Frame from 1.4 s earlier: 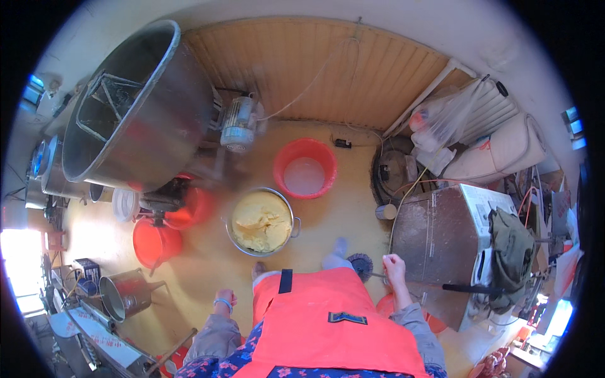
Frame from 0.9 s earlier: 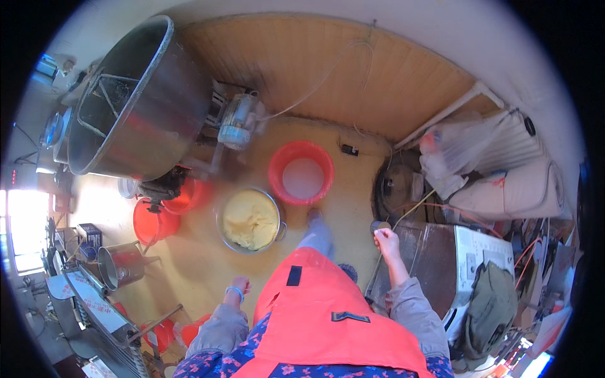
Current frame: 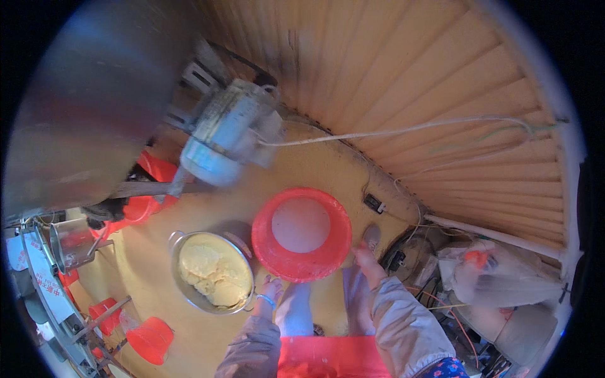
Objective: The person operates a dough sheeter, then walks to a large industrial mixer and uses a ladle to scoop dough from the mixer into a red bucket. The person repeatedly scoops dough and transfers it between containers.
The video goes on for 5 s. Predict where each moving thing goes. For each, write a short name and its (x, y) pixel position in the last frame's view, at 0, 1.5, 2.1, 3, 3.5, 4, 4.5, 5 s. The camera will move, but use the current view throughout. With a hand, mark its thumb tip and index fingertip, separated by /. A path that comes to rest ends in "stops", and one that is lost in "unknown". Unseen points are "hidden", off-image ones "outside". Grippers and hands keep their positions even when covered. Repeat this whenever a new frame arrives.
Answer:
wide red plastic basin: (302, 233) (323, 159) stops
left hand: (278, 280)/(271, 274) (286, 203)/(283, 195) (314, 255)/(309, 249) (339, 265)/(337, 258) (337, 263)/(335, 256) (341, 256)/(340, 250) (342, 259)/(340, 254) (249, 346)/(244, 335)
right hand: (351, 248)/(356, 240) (373, 160)/(368, 155) (407, 254)/(410, 261) (385, 214)/(388, 212) (378, 205)/(379, 205) (370, 204)/(372, 202) (375, 217)/(380, 217) (439, 173)/(444, 179)

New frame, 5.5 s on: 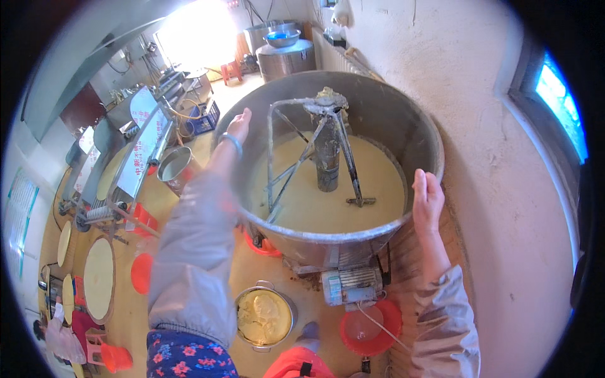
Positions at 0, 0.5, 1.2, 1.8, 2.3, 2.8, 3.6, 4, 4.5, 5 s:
metal mixer paddle frame: (320, 146) (317, 147) (322, 150) (335, 152) (324, 146) stops
left hand: (247, 107)/(246, 115) (261, 108)/(271, 125) (317, 149)/(321, 156) (395, 130)/(394, 132) (334, 130)/(337, 108) (313, 362)/(314, 358) (301, 364)/(303, 360) (313, 372)/(315, 370) (324, 372)/(327, 370) (321, 372)/(324, 369)
right hand: (424, 174)/(423, 192) (415, 173)/(417, 192) (410, 174)/(413, 194) (417, 181)/(417, 199) (445, 199)/(439, 221) outside outside (367, 365)/(368, 365) (364, 360)/(367, 359) (367, 370)/(368, 370)

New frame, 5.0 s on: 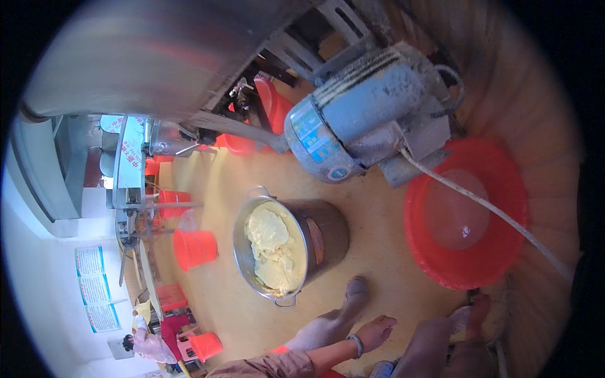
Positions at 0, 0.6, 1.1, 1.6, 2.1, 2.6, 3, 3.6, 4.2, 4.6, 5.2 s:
left hand: (389, 330)/(394, 323) (314, 341)/(318, 335) (239, 332)/(240, 331) (233, 340)/(232, 338) (214, 356)/(214, 351) (206, 366)/(206, 360) (205, 363)/(205, 357) (204, 365)/(204, 360) (203, 367)/(203, 361) (208, 366)/(209, 362) (206, 357)/(208, 354)
right hand: (476, 298)/(478, 297) (477, 377)/(480, 374) outside outside (459, 367)/(465, 361) (460, 358)/(467, 347) (458, 354)/(468, 342) (457, 337)/(460, 342) (450, 351)/(458, 341) (454, 333)/(459, 335) (442, 326)/(442, 334)

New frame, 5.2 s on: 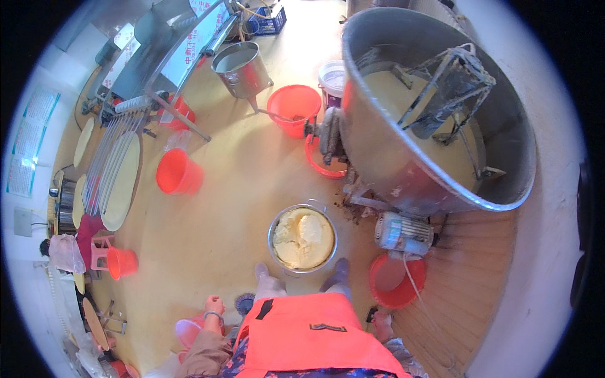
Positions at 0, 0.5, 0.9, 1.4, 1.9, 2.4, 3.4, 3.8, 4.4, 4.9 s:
long-handled metal ladle: (280, 116) (280, 116) (280, 116) (280, 116) (280, 116) (280, 116) (253, 63) (341, 49) (464, 149) (452, 160)
left hand: (219, 299)/(217, 296) (183, 282)/(184, 279) (180, 261)/(181, 258) (168, 201)/(169, 200) (182, 139)/(183, 139) (183, 135)/(184, 134) (204, 112)/(205, 114) (224, 101)/(224, 102) (232, 108)/(230, 110) (240, 105)/(241, 106)
right hand: (375, 314)/(373, 318) (331, 300)/(331, 297) (297, 271)/(299, 269) (271, 187)/(274, 189) (261, 139)/(257, 141) (268, 118)/(264, 125) (201, 103)/(208, 104) (178, 103)/(201, 113) (463, 174)/(470, 174) (449, 177)/(454, 186)

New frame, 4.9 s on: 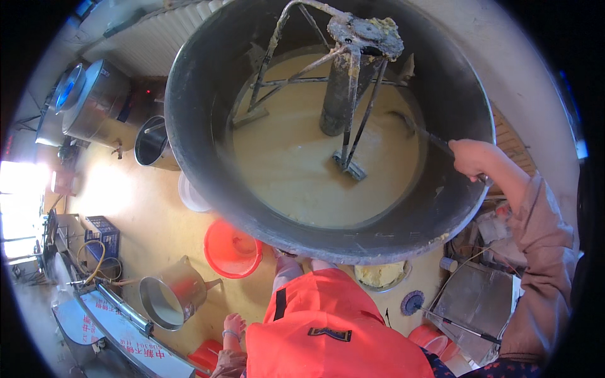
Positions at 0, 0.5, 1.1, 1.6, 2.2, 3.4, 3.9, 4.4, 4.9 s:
long-handled metal ladle: (427, 135) (394, 218) (319, 131) (318, 165) (311, 89) (294, 176) (385, 210) (425, 119) (410, 108)
left hand: (238, 316)/(237, 313) (228, 304)/(228, 301) (229, 307)/(229, 303) (229, 306)/(229, 304) (225, 308)/(226, 306) (224, 302)/(224, 300) (226, 293)/(226, 290) (229, 294)/(229, 293) (238, 312)/(237, 313)
right hand: (463, 165)/(462, 158) (439, 245)/(440, 239) (369, 181)/(361, 157) (380, 202)/(366, 177) (322, 130)/(328, 113) (355, 212)/(333, 189) (483, 290)/(466, 251) (465, 163)/(455, 146) (438, 134)/(433, 125)

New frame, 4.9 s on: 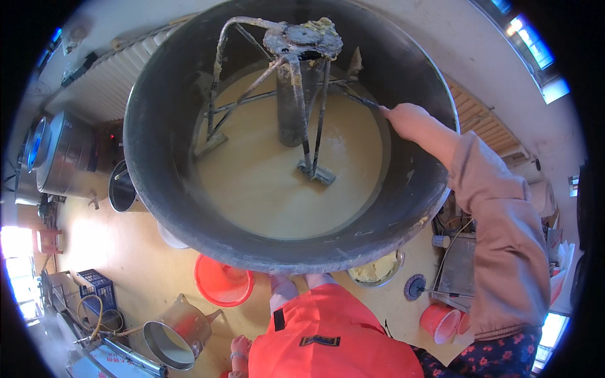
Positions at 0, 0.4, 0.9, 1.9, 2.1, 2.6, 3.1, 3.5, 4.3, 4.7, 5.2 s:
long-handled metal ladle: (364, 101) (392, 170) (379, 216) (356, 278) (379, 290) (379, 317) (271, 375) (229, 331) (227, 300) stops
left hand: (245, 337)/(244, 339) (239, 326)/(239, 322) (235, 323)/(234, 321) (255, 345)/(257, 342) (265, 356)/(269, 355) (273, 362)/(275, 359) (272, 370)/(272, 369) (282, 377)/(282, 377) outside/(290, 377) (259, 367)/(260, 367) (259, 353)/(259, 352)
right hand: (397, 120)/(390, 112) (440, 183)/(429, 175) (470, 235)/(443, 209) (459, 294)/(448, 258) (461, 300)/(452, 267) (456, 333)/(441, 304) outside/(358, 367) (270, 328)/(266, 325) (262, 317)/(264, 318) (333, 285)/(332, 286) (354, 276)/(354, 278)

